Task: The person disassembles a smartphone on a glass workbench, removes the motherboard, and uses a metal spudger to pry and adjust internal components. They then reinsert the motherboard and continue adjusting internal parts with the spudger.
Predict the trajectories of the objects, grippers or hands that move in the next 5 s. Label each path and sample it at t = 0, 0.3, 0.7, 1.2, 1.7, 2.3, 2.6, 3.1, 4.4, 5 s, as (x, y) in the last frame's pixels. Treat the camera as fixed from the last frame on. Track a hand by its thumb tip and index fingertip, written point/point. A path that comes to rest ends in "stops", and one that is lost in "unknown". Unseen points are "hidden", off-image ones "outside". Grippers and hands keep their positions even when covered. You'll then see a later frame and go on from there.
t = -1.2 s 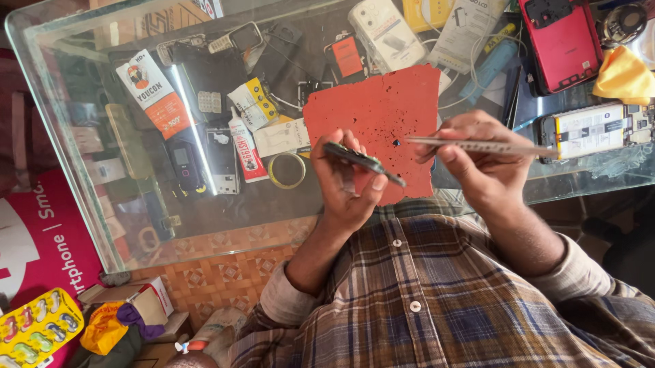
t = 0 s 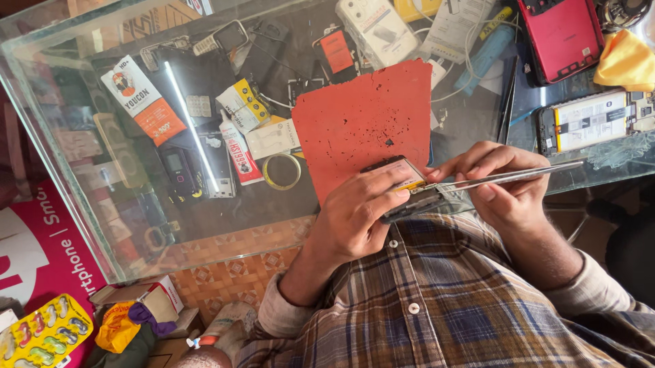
opened black smartphone: (401, 190) (402, 192) (403, 196) (404, 195) (405, 196) (405, 195) (404, 194) (405, 193) (398, 158) (404, 177)
metal spudger: (504, 177) (502, 174) (503, 174) (491, 154) (494, 152) (499, 155) (497, 152) (504, 157) (509, 116) (507, 130)
green phone motherboard: (420, 191) (414, 191) (415, 197) (412, 193) (413, 193) (413, 192) (413, 191) (413, 191) (397, 139) (399, 153)
left hand: (381, 209)/(398, 192) (382, 211)/(392, 194) (380, 222)/(393, 197) (379, 223)/(394, 187) (381, 225)/(393, 184) (380, 220)/(396, 182) (380, 220)/(396, 183) (382, 218)/(395, 181) (399, 175)/(373, 150) (388, 185)/(401, 168)
right hand: (484, 186)/(475, 180) (476, 187)/(473, 181) (476, 189)/(478, 186) (474, 171)/(467, 165) (471, 173)/(465, 169) (468, 178)/(465, 170) (467, 176)/(464, 169) (466, 176)/(468, 171) (460, 140)/(464, 131) (461, 151)/(465, 144)

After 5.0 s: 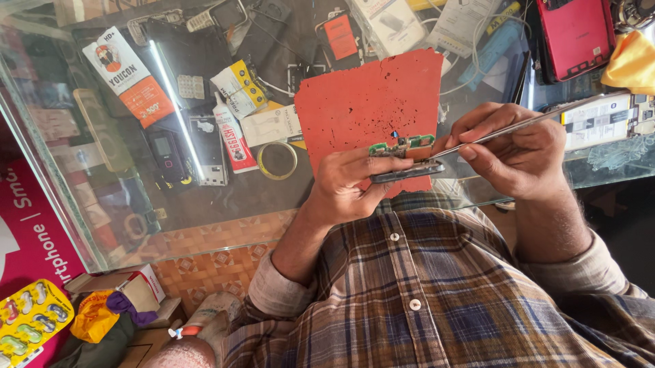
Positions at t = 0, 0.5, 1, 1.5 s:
opened black smartphone: (406, 171) (397, 215) (406, 239) (409, 243)
metal spudger: (514, 127) (542, 199) (557, 227) (567, 240)
green phone motherboard: (402, 146) (395, 228) (417, 245) (425, 250)
left hand: (389, 178)/(404, 161) (412, 248)/(407, 224) (403, 293)/(419, 243) (406, 275)/(423, 247)
right hand: (465, 146)/(470, 139) (494, 206)/(492, 204) (494, 223)/(496, 224) (488, 247)/(498, 232)

